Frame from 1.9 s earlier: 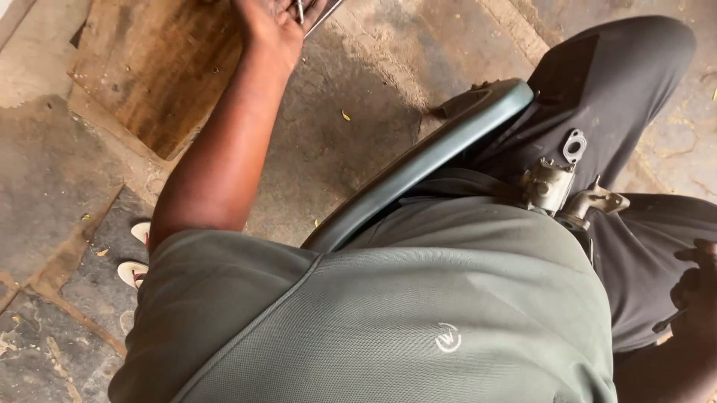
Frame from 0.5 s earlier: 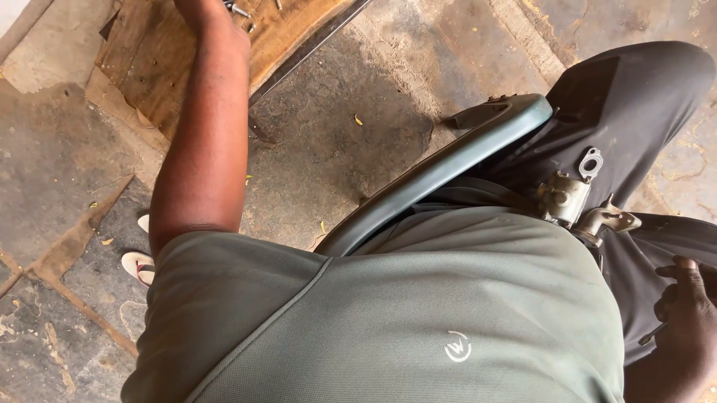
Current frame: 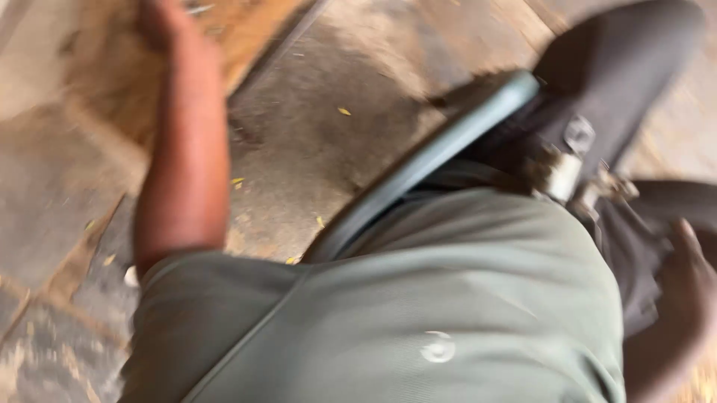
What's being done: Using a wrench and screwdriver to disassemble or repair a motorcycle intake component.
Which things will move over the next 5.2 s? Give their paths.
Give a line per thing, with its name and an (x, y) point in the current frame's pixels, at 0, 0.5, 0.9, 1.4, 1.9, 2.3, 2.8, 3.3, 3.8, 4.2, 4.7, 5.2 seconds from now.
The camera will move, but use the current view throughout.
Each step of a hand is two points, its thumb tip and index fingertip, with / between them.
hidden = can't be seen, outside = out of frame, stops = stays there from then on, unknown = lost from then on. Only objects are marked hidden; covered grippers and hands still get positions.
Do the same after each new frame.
curved metal intake pipe: (597, 190) (576, 202) (561, 196) (533, 180) (604, 190) (681, 252) (707, 265) outside (701, 245) (680, 225) (673, 218) (682, 214)
dark oval flange spacer: (578, 135) (578, 135) (578, 135) (578, 135) (578, 135) (573, 158) (653, 90) outside outside outside outside outside
small steel wrench: hidden hidden hidden hidden hidden (662, 332) (681, 337) (692, 324) (647, 305) (648, 299) (639, 295) (640, 292)
left hand: (115, 26)/(127, 18) (567, 171)/(580, 130) (561, 167)/(590, 145) (548, 169)/(551, 155) (537, 168)/(528, 157) (562, 150)/(555, 136) (637, 73)/(630, 69) outside outside outside outside outside
right hand: (673, 226)/(659, 227) (624, 216)/(641, 210) (593, 208)/(615, 203) (573, 184)/(581, 186) (663, 205)/(633, 203) outside outside outside outside outside/(686, 242) outside/(681, 244) outside/(688, 237)

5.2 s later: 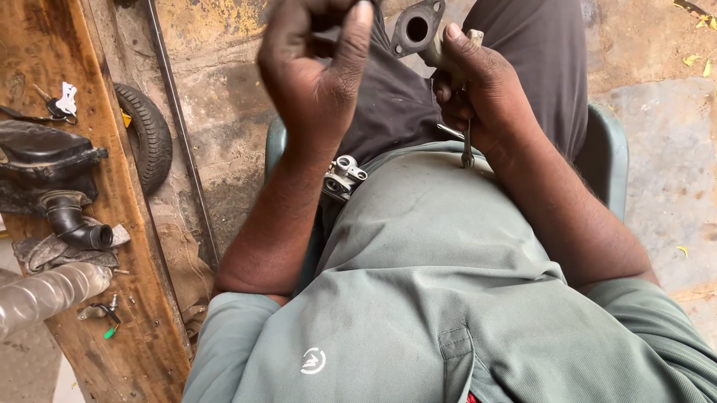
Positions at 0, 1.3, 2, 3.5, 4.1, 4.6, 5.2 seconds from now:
curved metal intake pipe: (434, 45) (435, 42) outside hidden (537, 144) (531, 154) (517, 161)
dark oval flange spacer: (371, 11) (404, 29) outside (425, 46) (414, 46) (430, 67) (372, 92)
small steel wrench: (468, 132) (468, 130) (478, 50) hidden hidden hidden hidden
left hand: (373, 14)/(365, 10) (418, 52)/(400, 6) (389, 23)/outside (433, 73)/(428, 35) (419, 69)/(410, 32) (425, 79)/(429, 44) (394, 121)/(383, 78)
right hand: (457, 26)/(439, 66) (454, 37)/(438, 61) (485, 28)/(476, 27) unknown

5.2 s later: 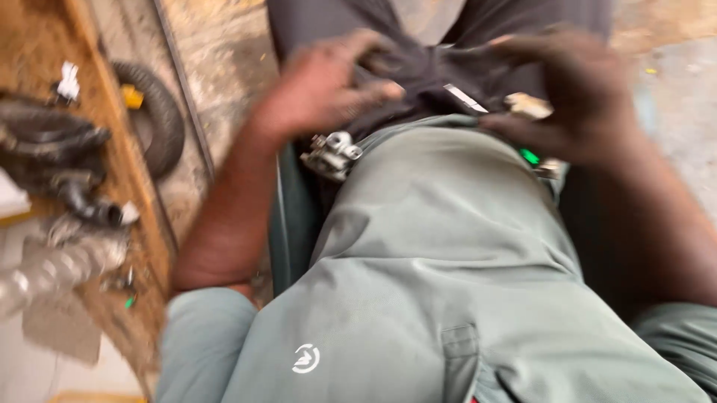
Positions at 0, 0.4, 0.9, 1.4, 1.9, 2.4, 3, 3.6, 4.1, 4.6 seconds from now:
silver carburetor body: (332, 156) (336, 153) (351, 92) (443, 86) (420, 77) (417, 75) (440, 76) (431, 90) (426, 95) (419, 97)
dark oval flange spacer: (378, 67) (555, 40) (527, 61) (489, 59) (469, 74) (485, 76) (501, 75) (491, 67) (469, 76) (465, 85)
left hand: (401, 99)/(390, 52) (345, 182)/(327, 138) (343, 61)/(377, 73) (445, 42)/(473, 41) (452, 44)/(451, 56) (456, 56)/(453, 57) (497, 105)/(453, 43) (455, 42)/(452, 63) (451, 42)/(452, 67) (449, 44)/(449, 65)
right hand: (482, 120)/(501, 46) (530, 88)/(565, 17) (511, 106)/(534, 34) (470, 106)/(497, 22) (451, 116)/(473, 40) (468, 119)/(491, 31) (482, 119)/(523, 40) (484, 92)/(504, 26) (473, 94)/(464, 86) (468, 98)/(473, 81)

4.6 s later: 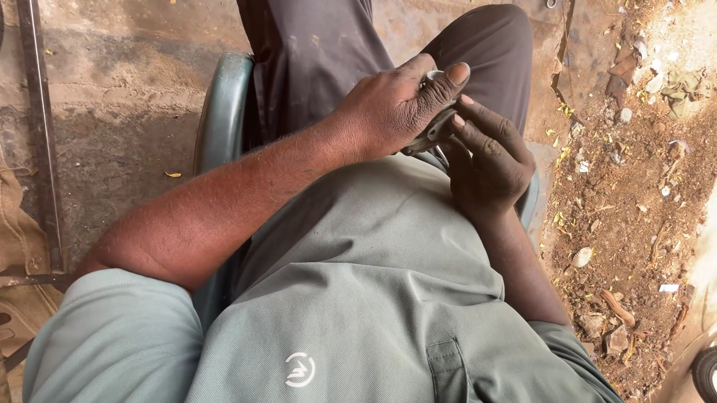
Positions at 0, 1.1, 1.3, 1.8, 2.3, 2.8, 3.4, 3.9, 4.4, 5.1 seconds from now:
silver carburetor body: (430, 118) (442, 94) (440, 94) (442, 97) (443, 102) (447, 104) (448, 107) (456, 105) (463, 113) (440, 118)
dark oval flange spacer: (441, 124) (465, 109) (461, 108) (461, 111) (461, 116) (467, 122) (466, 124) (474, 127) (480, 135) (464, 130)
left hand: (458, 82)/(428, 99) (459, 132)/(433, 78) (454, 131)/(432, 71) (453, 141)/(435, 69) (457, 142)/(435, 72) (448, 153)/(439, 76) (456, 157)/(450, 74) (454, 148)/(458, 64) (463, 156)/(467, 70) (466, 102)/(439, 103)
right hand: (437, 137)/(452, 124) (447, 144)/(488, 103) (444, 144)/(484, 101) (439, 137)/(488, 95) (438, 145)/(481, 99) (445, 145)/(487, 92) (445, 154)/(489, 101) (448, 146)/(497, 108) (456, 151)/(504, 113) (452, 152)/(489, 114)

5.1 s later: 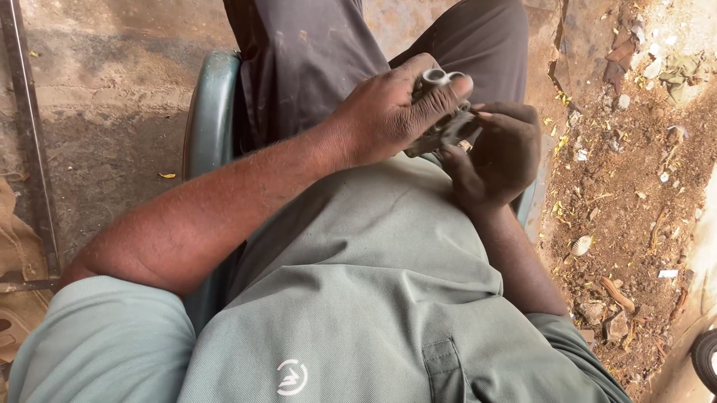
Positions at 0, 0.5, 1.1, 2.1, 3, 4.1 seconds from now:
silver carburetor body: (437, 114) (426, 114) (424, 117) (415, 132) (424, 133) (425, 133)
dark oval flange spacer: (462, 127) (482, 103) (480, 100) (430, 131) (442, 109) (438, 106)
left hand: (464, 98)/(436, 99) (447, 64)/(435, 92) (439, 56)/(436, 109) (448, 83)/(422, 108) (434, 76)/(432, 129) (428, 77)/(424, 127)
right hand: (449, 149)/(487, 111) (516, 100)/(470, 95) (515, 93)/(466, 94) (424, 152)/(441, 108) (439, 132)/(449, 89) (437, 121)/(454, 98)

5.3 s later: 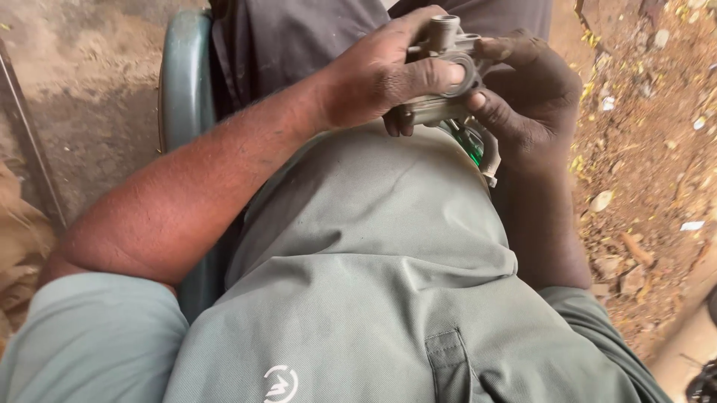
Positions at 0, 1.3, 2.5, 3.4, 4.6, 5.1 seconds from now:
silver carburetor body: (439, 73) (457, 69) (452, 75) (450, 70) (437, 69) (431, 68)
left hand: (455, 75)/(457, 58) (459, 85)/(481, 38) (453, 77)/(476, 39) (457, 33)/(477, 40) (446, 27)/(452, 16) (445, 34)/(439, 17)
right hand: (471, 97)/(489, 50) (476, 109)/(496, 81) (472, 108)/(496, 79) (444, 101)/(486, 65) (434, 100)/(477, 64) (438, 99)/(474, 55)

